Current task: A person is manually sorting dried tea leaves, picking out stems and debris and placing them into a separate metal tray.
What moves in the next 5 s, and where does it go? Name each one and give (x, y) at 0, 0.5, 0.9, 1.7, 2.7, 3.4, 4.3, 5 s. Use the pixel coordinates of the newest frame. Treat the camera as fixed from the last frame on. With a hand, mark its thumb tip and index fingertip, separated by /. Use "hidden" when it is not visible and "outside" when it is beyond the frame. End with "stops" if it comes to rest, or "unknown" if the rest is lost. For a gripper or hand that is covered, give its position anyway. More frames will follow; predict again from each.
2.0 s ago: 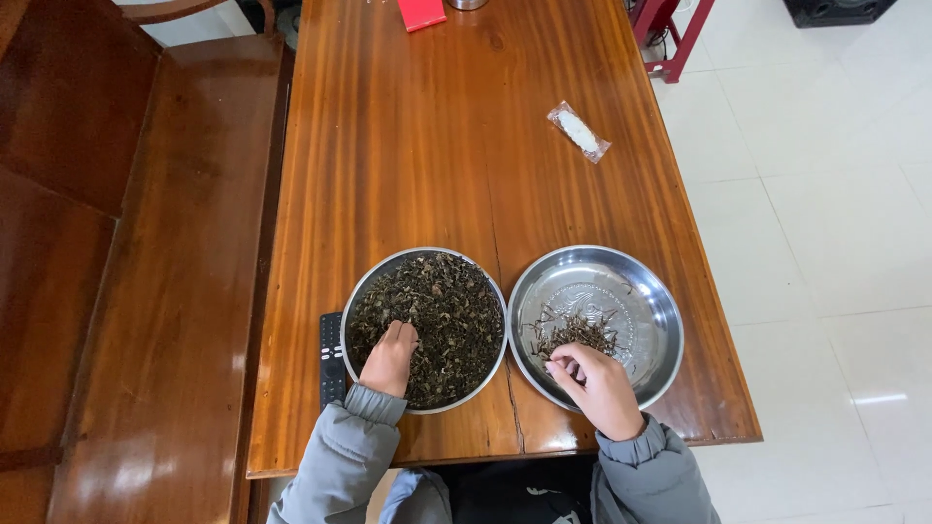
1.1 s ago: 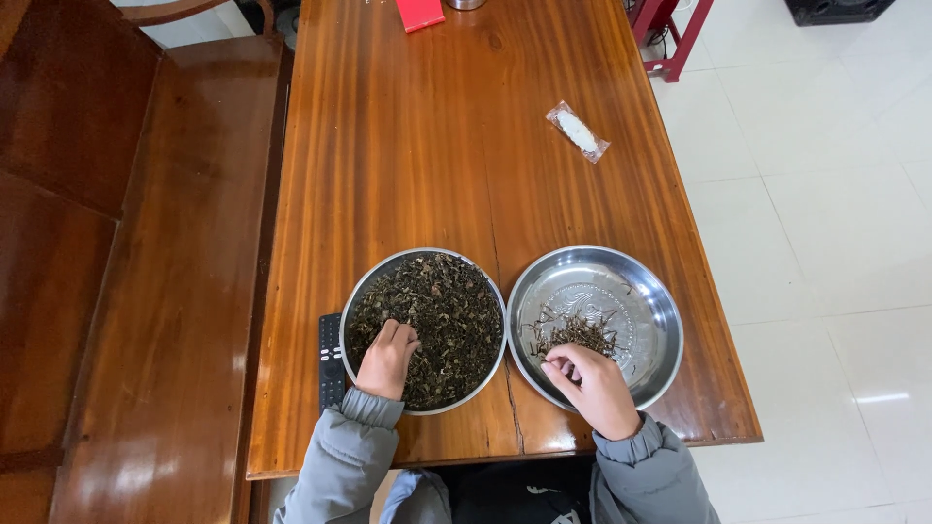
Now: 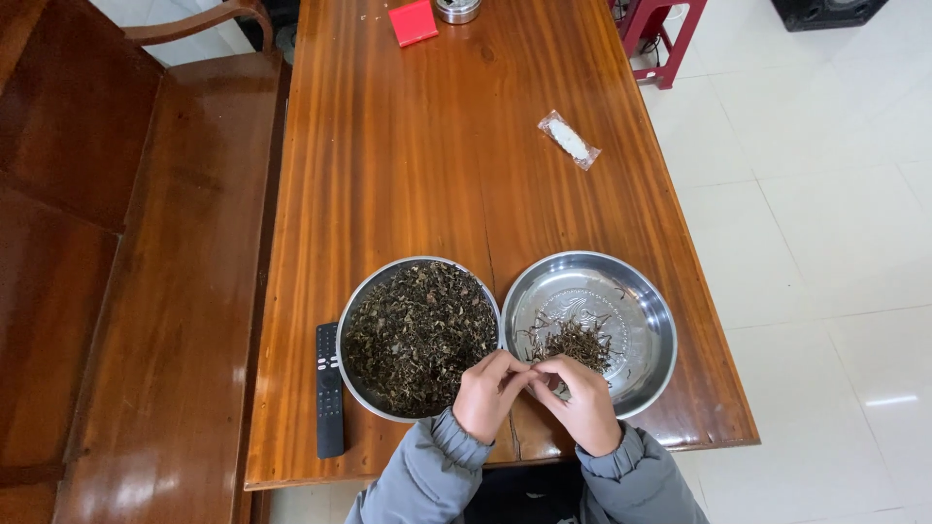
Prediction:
dried tea stem: (530, 370) (537, 370) (576, 347) hidden hidden hidden hidden hidden
dried tea stem: hidden hidden hidden hidden hidden hidden (512, 373) (559, 344)
left hand: (534, 373)/(524, 372) (531, 371)/(525, 369) (421, 348)/(406, 356) (422, 341)/(414, 332) (417, 320)/(425, 304) (416, 328)/(418, 334) (497, 380)/(507, 374) (438, 360)/(422, 328)
right hand: (532, 379)/(535, 370) (540, 378)/(544, 376) (580, 356)/(586, 360) (563, 355)/(570, 358) (557, 365)/(562, 361) (552, 366)/(556, 364) (508, 381)/(513, 378) (561, 356)/(563, 343)

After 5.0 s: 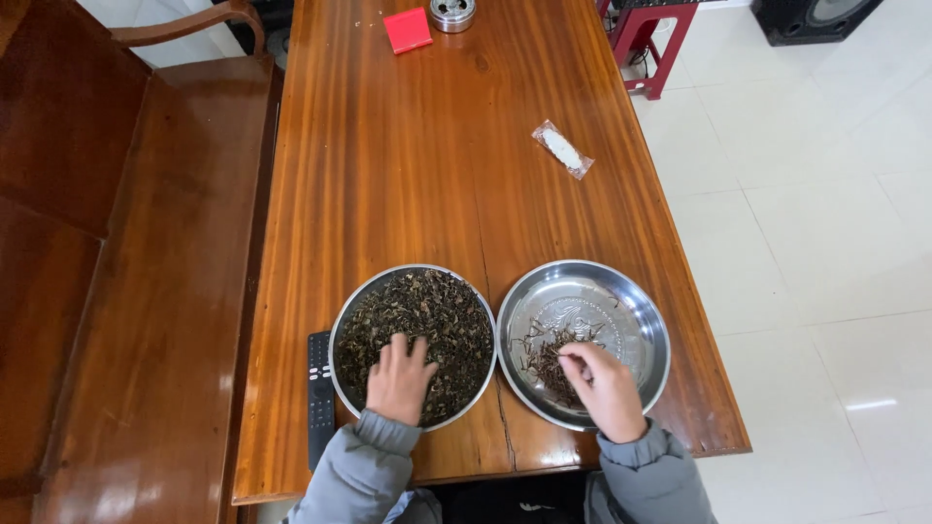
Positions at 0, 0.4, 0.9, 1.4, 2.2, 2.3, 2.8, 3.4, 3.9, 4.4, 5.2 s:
left hand: (437, 370)/(420, 337) (398, 369)/(416, 343) (417, 345)/(413, 348) (407, 314)/(401, 328) (400, 335)/(406, 325) (401, 334)/(407, 326) (400, 327)/(408, 327) (411, 337)/(402, 336) (420, 345)/(412, 345) (411, 344)/(414, 344) (499, 372)/(519, 351)
right hand: (562, 366)/(564, 352) (558, 367)/(559, 354) (556, 370)/(557, 357) (554, 371)/(556, 363) (549, 373)/(549, 365) (549, 373)/(549, 365) (547, 374)/(548, 366) (546, 374)/(547, 365) (546, 376)/(547, 366) (546, 381)/(546, 366) (537, 385)/(541, 371)

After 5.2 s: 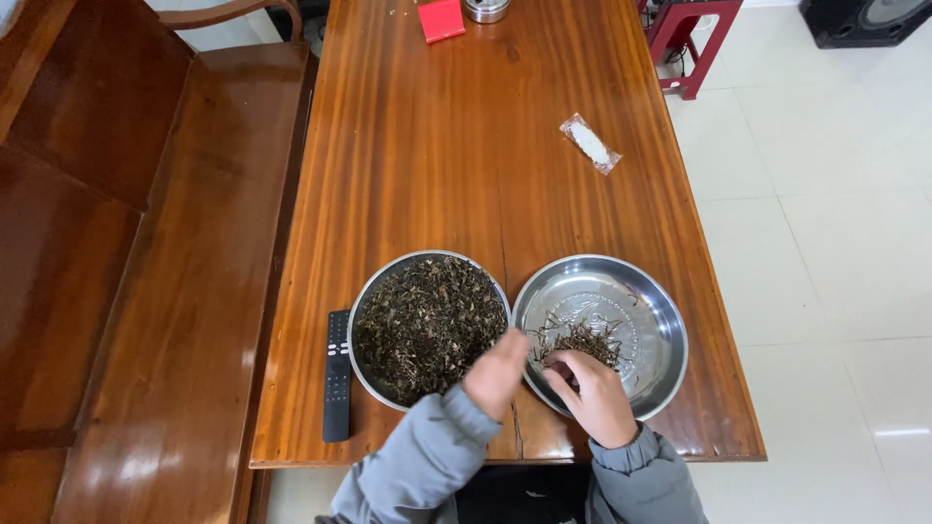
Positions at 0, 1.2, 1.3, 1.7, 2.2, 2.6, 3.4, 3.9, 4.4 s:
dried tea stem: (527, 336) (581, 348) (581, 345) hidden hidden hidden hidden hidden hidden
left hand: (509, 360)/(530, 341) (492, 354)/(481, 328) (463, 361)/(439, 329) (449, 382)/(417, 324) (417, 325)/(417, 309) (346, 343)/(345, 327) (353, 380)/(344, 366) stops
right hand: (546, 374)/(550, 360) (586, 357)/(583, 345) (584, 357)/(584, 344) (566, 363)/(568, 349) (560, 361)/(560, 354) (559, 361)/(558, 354) (554, 367)/(555, 355) stops

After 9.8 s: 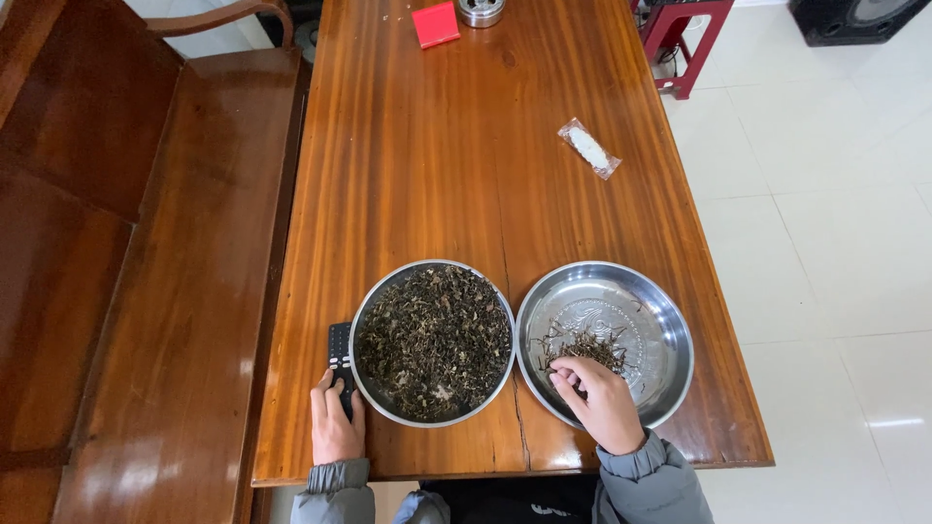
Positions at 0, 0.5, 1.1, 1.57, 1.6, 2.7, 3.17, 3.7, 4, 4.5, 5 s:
left hand: (353, 392)/(344, 386) (366, 400)/(342, 379) (416, 335)/(407, 320) (429, 326)/(421, 314) (429, 325)/(422, 316) (426, 356)/(420, 343) (428, 350)/(424, 348) (432, 362)/(420, 346) (436, 391)/(419, 350) (429, 361)/(423, 345) (432, 335)/(422, 330)
right hand: (555, 379)/(555, 367) (561, 378)/(560, 371) (565, 383)/(565, 374) (569, 386)/(568, 373) (569, 386)/(568, 372) (567, 388)/(566, 376) (566, 387)/(564, 374) (565, 388)/(565, 375) (561, 388)/(561, 376) (552, 389)/(552, 373) (533, 387)/(531, 379)

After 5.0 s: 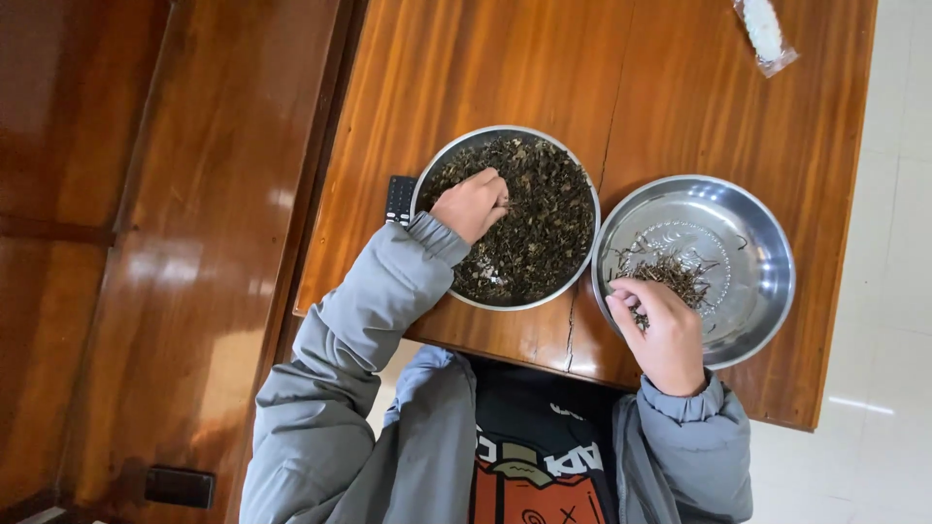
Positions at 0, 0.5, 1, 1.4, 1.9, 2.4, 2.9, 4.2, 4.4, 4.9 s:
left hand: (505, 211)/(497, 203) (505, 210)/(496, 214) (487, 213)/(505, 214) (492, 210)/(503, 216) (489, 211)/(505, 212) (511, 239)/(537, 236) (627, 268)/(620, 281) (506, 188)/(501, 187) (501, 194)/(500, 182) (481, 220)/(466, 209)
right hand: (615, 296)/(616, 287) (612, 297)/(612, 285) (612, 299)/(616, 285) (613, 298)/(618, 287) (615, 298)/(619, 285) (607, 300)/(612, 287) (630, 298)/(636, 289) (666, 290)/(678, 303) (663, 289)/(676, 295) (651, 286)/(656, 287)

